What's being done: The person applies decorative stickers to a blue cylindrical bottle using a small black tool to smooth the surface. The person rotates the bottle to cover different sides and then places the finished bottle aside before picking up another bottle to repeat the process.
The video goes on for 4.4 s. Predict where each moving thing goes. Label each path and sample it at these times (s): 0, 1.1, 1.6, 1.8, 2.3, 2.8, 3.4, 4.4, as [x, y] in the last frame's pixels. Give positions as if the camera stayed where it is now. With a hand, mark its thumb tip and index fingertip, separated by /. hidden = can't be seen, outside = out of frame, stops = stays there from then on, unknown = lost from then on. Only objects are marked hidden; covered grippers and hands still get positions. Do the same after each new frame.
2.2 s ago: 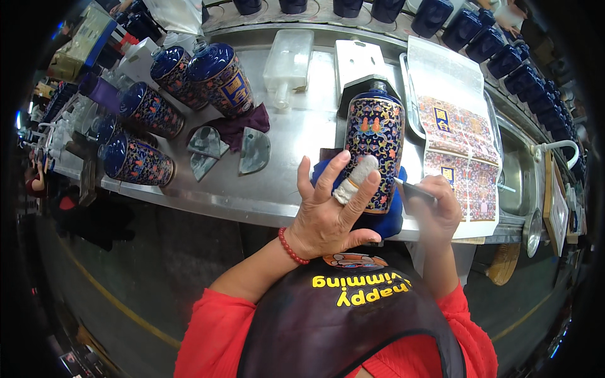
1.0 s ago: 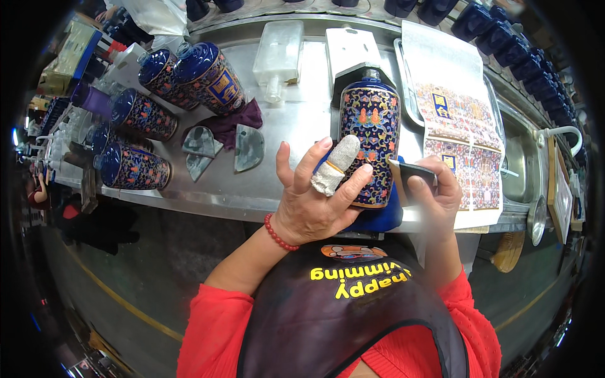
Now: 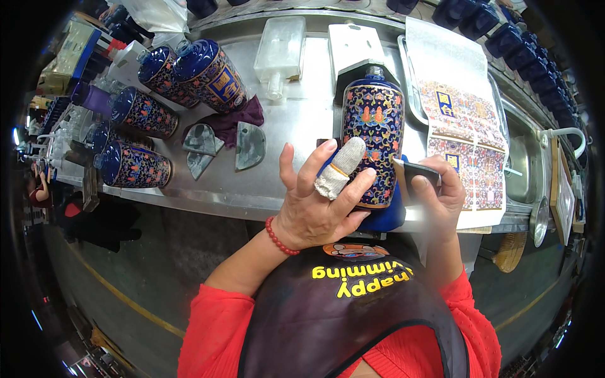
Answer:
small black scraper: [416, 175] hidden hidden [419, 176] [384, 190] [416, 171] [397, 179] [414, 158]
left hand: [364, 212]/[371, 177] [368, 215]/[369, 174] [370, 213]/[367, 166] [369, 215]/[358, 160] [368, 214]/[356, 155] [373, 217]/[372, 168] [373, 224]/[359, 163] [374, 218]/[373, 149]

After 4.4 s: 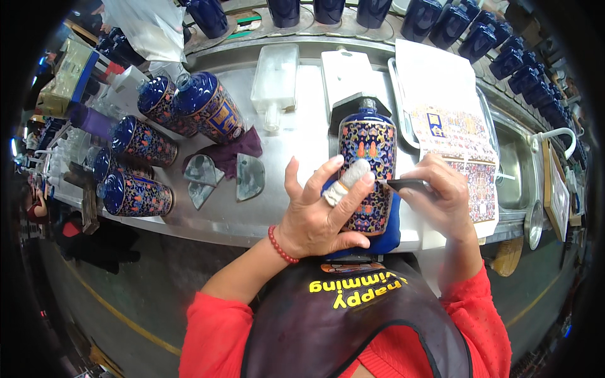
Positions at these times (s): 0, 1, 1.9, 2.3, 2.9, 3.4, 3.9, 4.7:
small black scraper: [406, 185] [419, 150] [417, 152] [411, 143] [402, 127] [404, 130] [402, 132] [424, 131]
left hand: [371, 243]/[367, 180] [376, 192]/[368, 136] [372, 183]/[355, 119] [382, 224]/[377, 160] [358, 230]/[338, 180] [360, 232]/[345, 184] [358, 232]/[346, 185] [375, 186]/[360, 124]
right hand: [402, 194]/[405, 182] [416, 153]/[416, 146] [412, 151]/[413, 143] [403, 147]/[405, 135] [396, 124]/[396, 113] [401, 124]/[400, 118] [396, 125]/[396, 120] [417, 125]/[416, 121]

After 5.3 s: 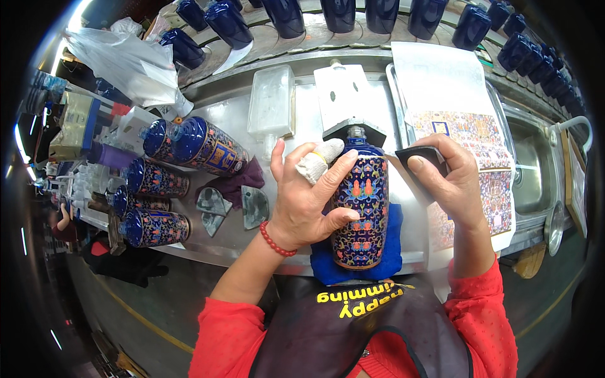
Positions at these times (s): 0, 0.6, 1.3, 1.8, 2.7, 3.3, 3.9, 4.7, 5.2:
small black scraper: [418, 161] [414, 164] [415, 163] [407, 163] [393, 147] stops
left hand: [363, 219]/[353, 154] [369, 220]/[366, 158] [362, 201]/[352, 154] [362, 206]/[355, 160] [343, 165]/[348, 151] [340, 171]/[347, 156] unknown
right hand: [412, 160]/[412, 153] [410, 165]/[411, 158] [410, 164]/[412, 154] [404, 167]/[404, 157] [374, 159]/[380, 151] stops

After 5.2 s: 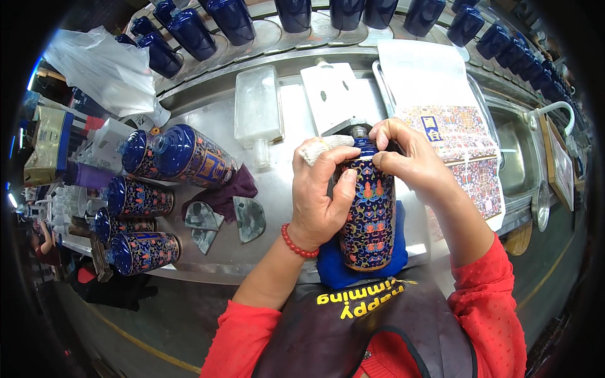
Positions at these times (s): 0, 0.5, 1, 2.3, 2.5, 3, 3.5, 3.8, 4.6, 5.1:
blue bottle with floral decal: [366, 203] [366, 203] [367, 203] [362, 199] [360, 196] [360, 196] [361, 195] [362, 196] [356, 192] [360, 197]
small black scraper: [393, 146] [393, 146] [397, 148] [388, 237] [370, 276] [392, 200] [399, 213] [388, 237] [383, 277] [390, 245]
left hand: [350, 174]/[354, 152] [353, 177]/[357, 153] [372, 191]/[366, 157] [368, 257]/[333, 207] [369, 256]/[328, 204] [369, 253]/[329, 201] [369, 257]/[329, 203] [369, 253]/[328, 203] [364, 259]/[323, 201] [371, 257]/[323, 202]
right hand: [378, 162]/[384, 151] [378, 162]/[384, 151] [383, 163]/[385, 155] [392, 235]/[387, 228] [391, 254]/[382, 257] [402, 225]/[393, 223] [400, 220]/[399, 209] [392, 239]/[387, 233] [395, 268]/[393, 267] [394, 254]/[394, 250]

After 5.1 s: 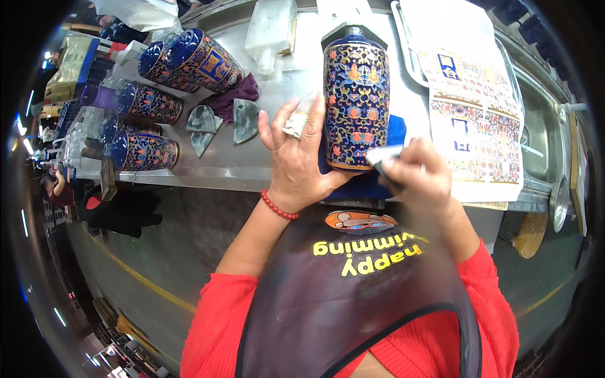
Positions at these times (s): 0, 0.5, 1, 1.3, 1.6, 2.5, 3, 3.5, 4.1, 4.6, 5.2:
small black scraper: [386, 162] [386, 154] [379, 163] [375, 198] [401, 149] [400, 146] [405, 144] [408, 144] [416, 148] [401, 151] [401, 150]
left hand: [364, 174]/[316, 99] [369, 172]/[323, 99] [370, 163]/[326, 95] [356, 169]/[333, 107] [355, 189]/[379, 177] [324, 187]/[345, 177] [334, 184]/[356, 177] [335, 186]/[354, 175] [362, 167]/[382, 142] [334, 186]/[339, 164] [334, 197]/[338, 168]
right hand: [391, 178]/[388, 164] [389, 177]/[384, 168] [386, 188]/[379, 178] [387, 196]/[381, 183] [396, 143]/[399, 136] [392, 135]/[396, 134] [396, 136]/[401, 134] [399, 134]/[403, 133] [414, 135]/[411, 133] [396, 142]/[397, 139] [398, 141]/[399, 141]

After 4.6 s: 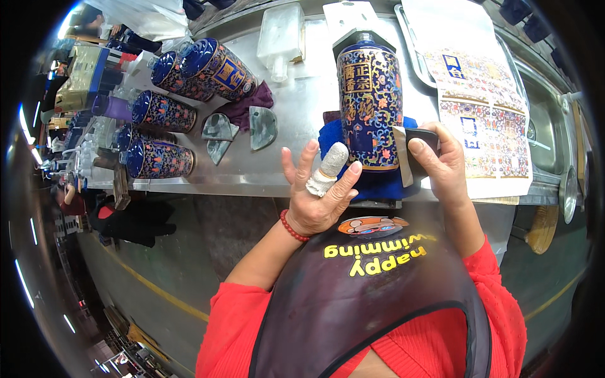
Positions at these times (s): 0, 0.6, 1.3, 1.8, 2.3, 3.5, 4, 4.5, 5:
small black scraper: [415, 151] [415, 150] [427, 145] [380, 62] [378, 122] [388, 94] [422, 80] [418, 72] [416, 95]
left hand: [351, 188]/[356, 167] [352, 198]/[355, 170] [368, 181]/[382, 143] [368, 171]/[342, 119] [376, 174]/[339, 114] [375, 176]/[335, 114] [363, 122]/[357, 68] [365, 84]/[369, 46] [376, 173]/[390, 134]
right hand: [409, 143]/[410, 139] [412, 141]/[412, 141] [419, 142]/[422, 134] [380, 96]/[377, 89] [387, 124]/[390, 111] [387, 103]/[385, 83] [413, 87]/[417, 80] [410, 65]/[414, 65] [406, 103]/[411, 94]

